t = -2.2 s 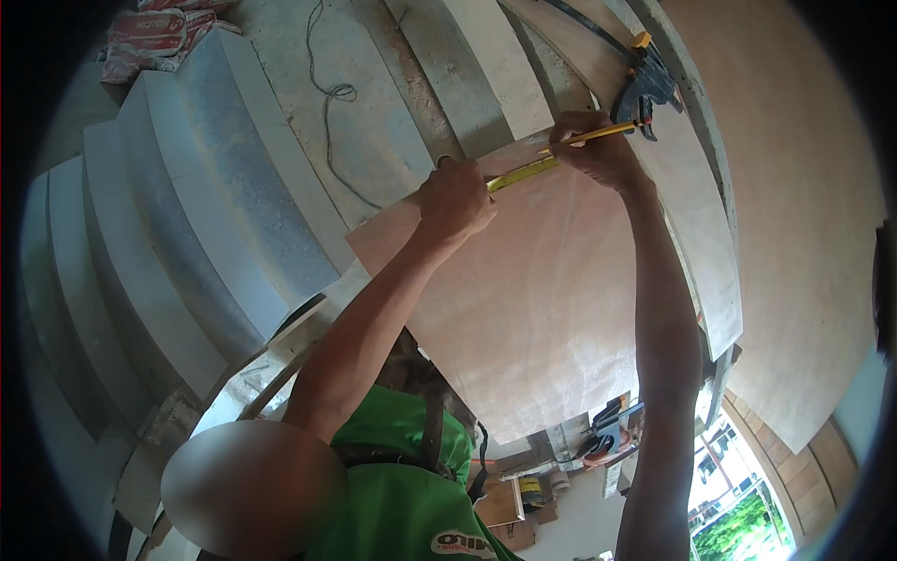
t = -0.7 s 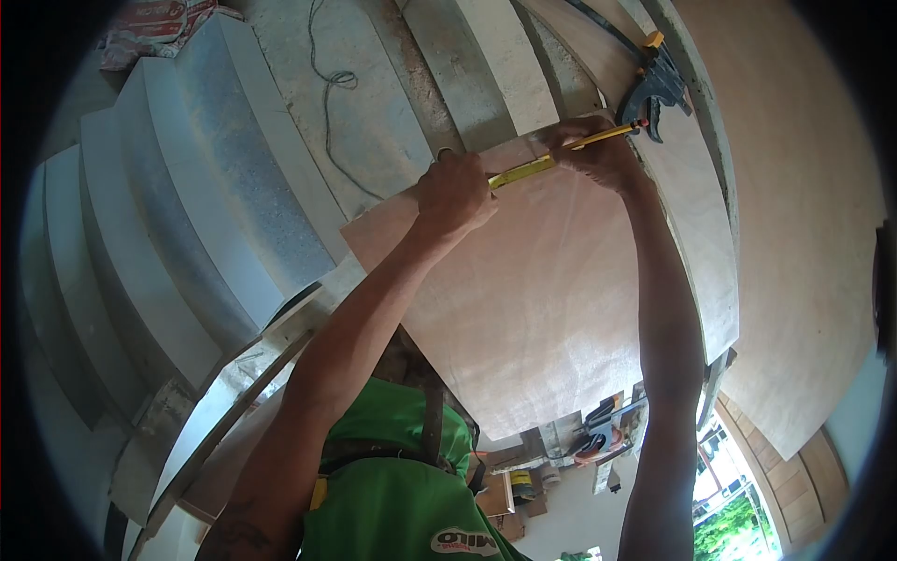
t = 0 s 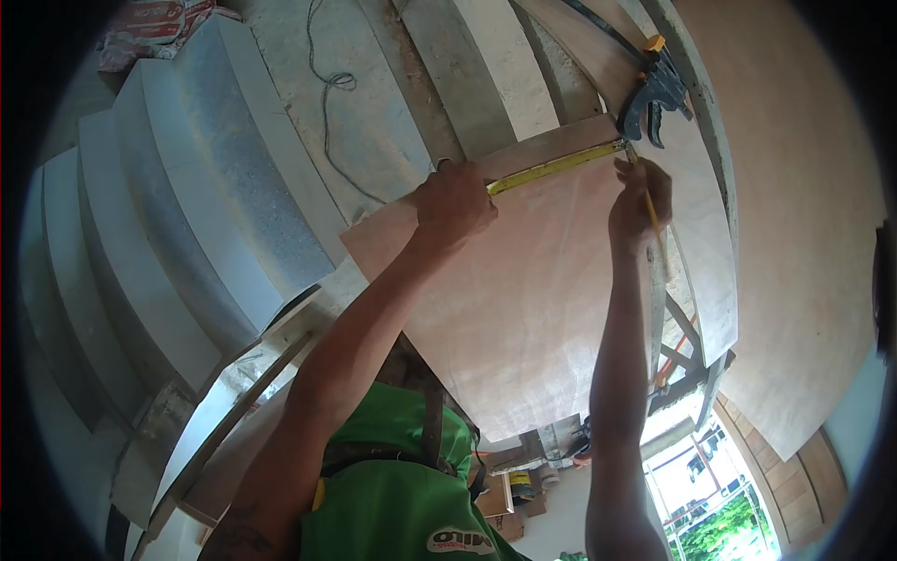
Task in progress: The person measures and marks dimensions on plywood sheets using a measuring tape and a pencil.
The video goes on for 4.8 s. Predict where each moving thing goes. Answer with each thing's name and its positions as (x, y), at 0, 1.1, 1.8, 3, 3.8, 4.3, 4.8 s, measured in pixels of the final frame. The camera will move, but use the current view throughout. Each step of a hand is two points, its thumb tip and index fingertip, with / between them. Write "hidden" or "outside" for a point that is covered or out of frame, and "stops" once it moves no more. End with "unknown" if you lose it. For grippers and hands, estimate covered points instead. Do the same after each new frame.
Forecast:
yellow measuring tape: (521, 177) (516, 180) (514, 180) (518, 181) (507, 184) (496, 187) (495, 188)
yellow pencil: (649, 205) (595, 225) (594, 221) (597, 253) (572, 209) (569, 175) (569, 174)
left hand: (483, 198)/(465, 190) (469, 201)/(448, 204) (467, 199)/(452, 193) (476, 198)/(456, 196) (477, 200)/(454, 199) (476, 200)/(458, 197) (474, 199)/(464, 193)
right hand: (609, 166)/(606, 158) (593, 184)/(605, 175) (592, 183)/(604, 173) (598, 199)/(607, 182) (537, 194)/(544, 184) (514, 183)/(517, 178) (513, 185)/(518, 183)

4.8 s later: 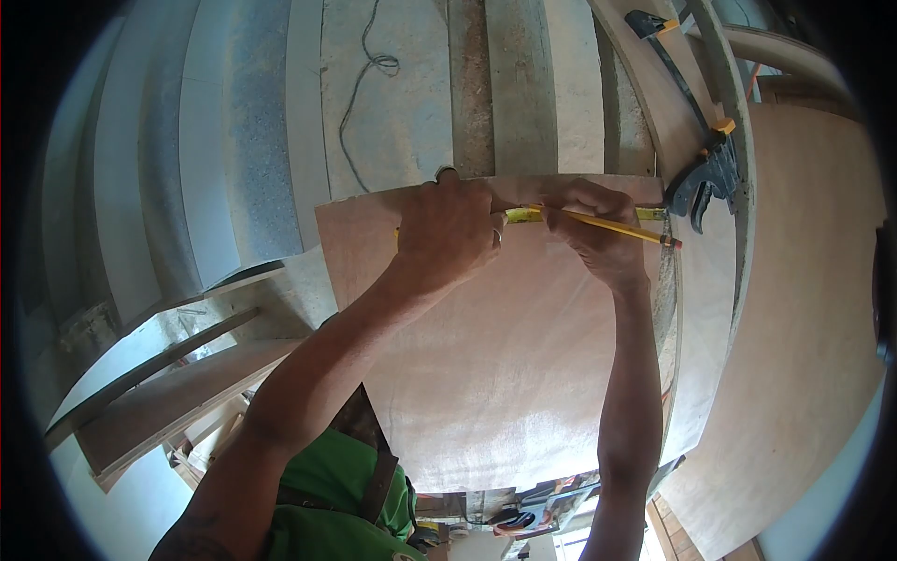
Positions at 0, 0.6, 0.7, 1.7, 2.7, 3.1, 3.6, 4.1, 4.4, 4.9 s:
yellow measuring tape: (519, 215) (520, 215) (519, 215) (532, 214) (532, 214) (532, 214) (532, 214) (548, 213) (542, 222) (486, 242)
yellow pencil: (614, 226) (614, 223) (614, 224) (647, 217) (646, 211) (643, 212) (644, 213) (693, 264) (634, 369) (621, 388)
left hand: (491, 220)/(480, 209) (490, 219)/(481, 209) (490, 219)/(481, 208) (495, 217)/(485, 207) (495, 217)/(478, 208) (492, 216)/(486, 206) (493, 217)/(487, 207) (497, 218)/(468, 215) (492, 229)/(476, 230) (435, 250)/(422, 247)
right hand: (545, 217)/(552, 216) (546, 218)/(551, 218) (546, 216)/(549, 216) (573, 208)/(579, 207) (571, 206)/(576, 204) (572, 205)/(576, 205) (570, 204)/(576, 203) (686, 228)/(666, 223) (657, 357)/(629, 345) (639, 360)/(609, 353)

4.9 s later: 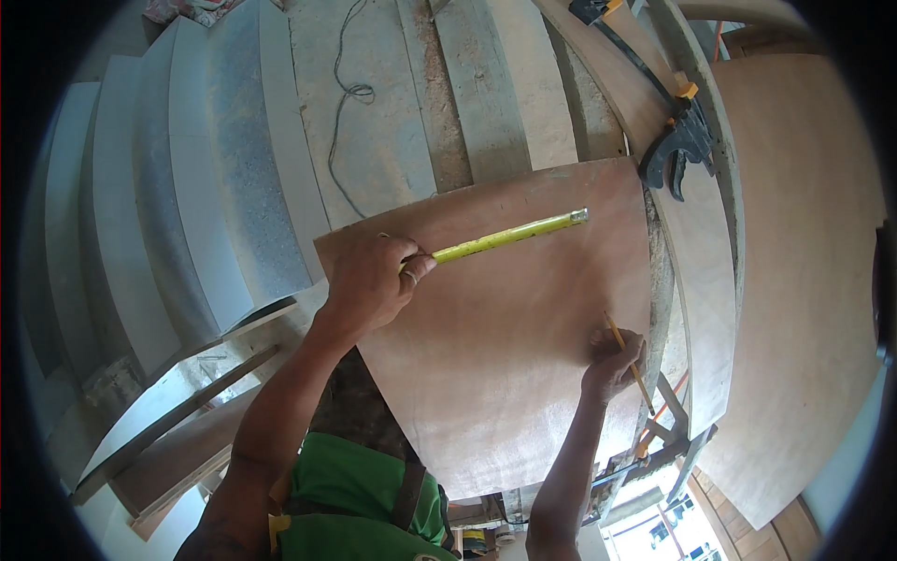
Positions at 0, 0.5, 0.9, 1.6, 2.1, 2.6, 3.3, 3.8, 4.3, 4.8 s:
yellow measuring tape: (474, 247) (476, 255) (455, 242) (422, 247) stops
left hand: (428, 262)/(416, 261) (425, 266)/(420, 262) (408, 260)/(406, 255) (377, 259)/(379, 252) (374, 259)/(377, 248) (373, 264)/(380, 250) (369, 263)/(379, 248) (369, 262)/(377, 250) stops

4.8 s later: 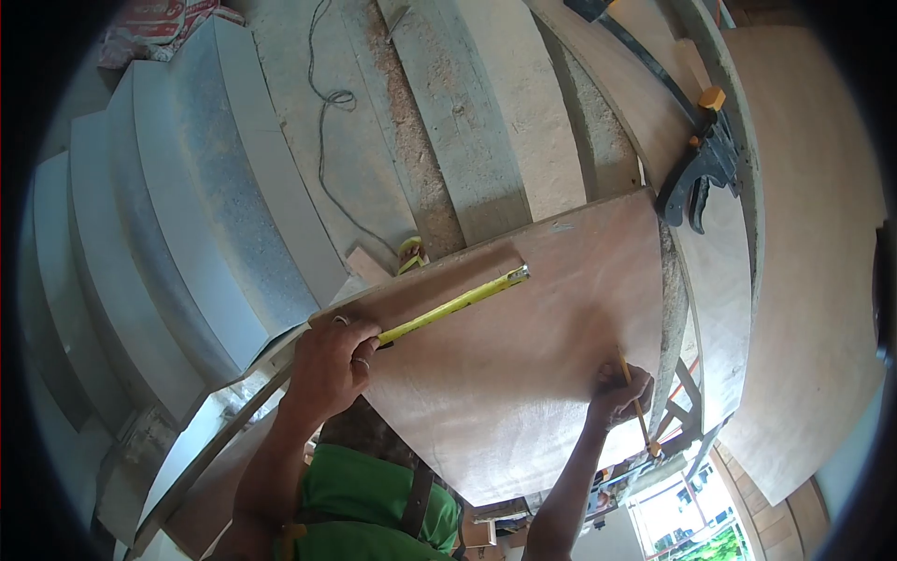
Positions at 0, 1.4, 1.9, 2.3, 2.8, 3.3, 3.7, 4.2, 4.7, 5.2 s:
yellow measuring tape: (418, 323) (550, 499) (580, 485) (575, 479) (535, 489) stops
yellow pencil: (635, 400) (577, 525) (617, 480) (624, 456) (629, 450) (639, 483) (602, 501) (598, 492) stops
left hand: (368, 341)/(371, 334) (543, 505)/(531, 504) (575, 487)/(568, 486) (568, 484)/(558, 482) (514, 498)/(506, 496) stops
right hand: (649, 370)/(624, 369) (591, 517)/(584, 507) (629, 473)/(630, 470) (630, 454)/(627, 453) (626, 452)/(627, 449) (649, 486)/(637, 471) (587, 500)/(581, 489) (575, 490)/(577, 494) stops

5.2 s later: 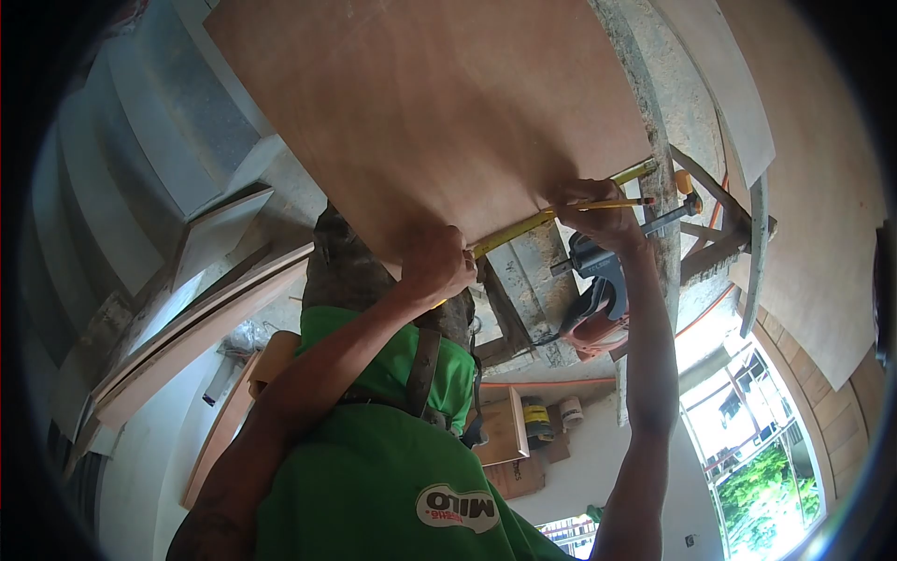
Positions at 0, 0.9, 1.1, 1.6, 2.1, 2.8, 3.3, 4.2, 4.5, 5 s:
yellow measuring tape: (502, 237) (502, 237) (502, 238) (500, 237) (494, 242) (462, 256) (403, 266) (350, 251) (272, 88) (216, 3)
yellow pencil: (603, 205) (604, 204) (604, 206) (602, 206) (550, 319) (504, 401) (520, 367) (448, 331) (426, 296) (424, 282)
left hand: (465, 250)/(452, 261) (467, 249)/(452, 261) (467, 250)/(453, 262) (468, 250)/(453, 258) (472, 254)/(455, 253) (480, 250)/(465, 244) (468, 231)/(422, 237) (413, 225)/(389, 236) (325, 40)/(308, 65) outside
right hand: (561, 212)/(563, 209) (561, 211)/(565, 210) (562, 212)/(566, 210) (562, 216)/(567, 215) (657, 327)/(656, 329) (491, 387)/(490, 387) (512, 355)/(508, 355) (448, 328)/(428, 324) (430, 286)/(410, 284) (428, 269)/(417, 255)

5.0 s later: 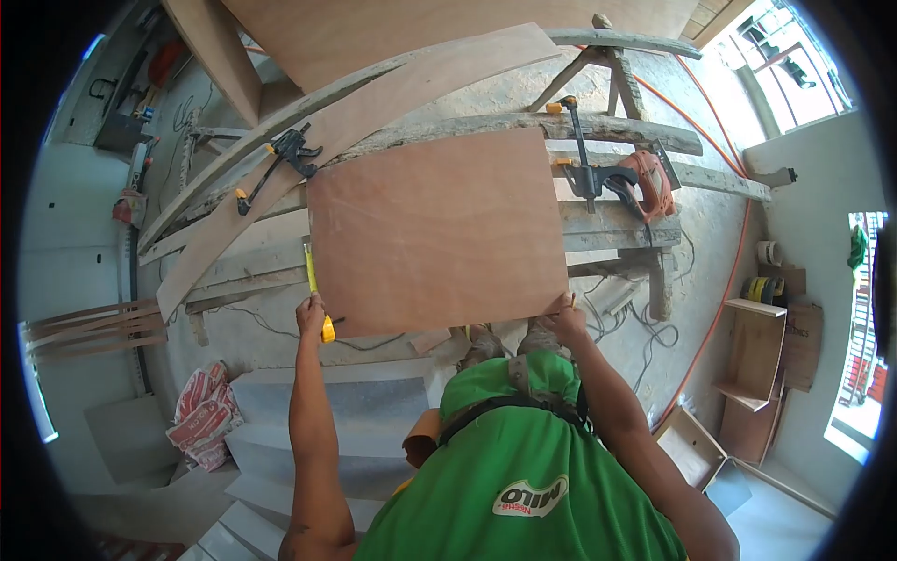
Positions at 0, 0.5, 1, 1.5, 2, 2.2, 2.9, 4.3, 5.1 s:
yellow measuring tape: (324, 323) (316, 311) (352, 311) (427, 323) (440, 336) (501, 318) (582, 287) (589, 303) (588, 303)
yellow pencil: (572, 302) (573, 302) (577, 301) (576, 299) (580, 290) (576, 278) (563, 171) (548, 166) (548, 166)
left hand: (313, 291)/(321, 306) (311, 281)/(317, 295) (343, 277)/(344, 291) (416, 286)/(426, 302) (433, 301)/(442, 312) (498, 289)/(505, 296) (570, 258)/(576, 264) (568, 282)/(569, 291) (567, 281)/(565, 290)
right hand: (563, 293)/(554, 299) (539, 314)/(554, 300) (565, 295)/(555, 301) (562, 295)/(557, 304) (576, 285)/(581, 288) (564, 263)/(568, 267) (553, 162)/(559, 166) (538, 160)/(544, 157) (538, 161)/(546, 158)

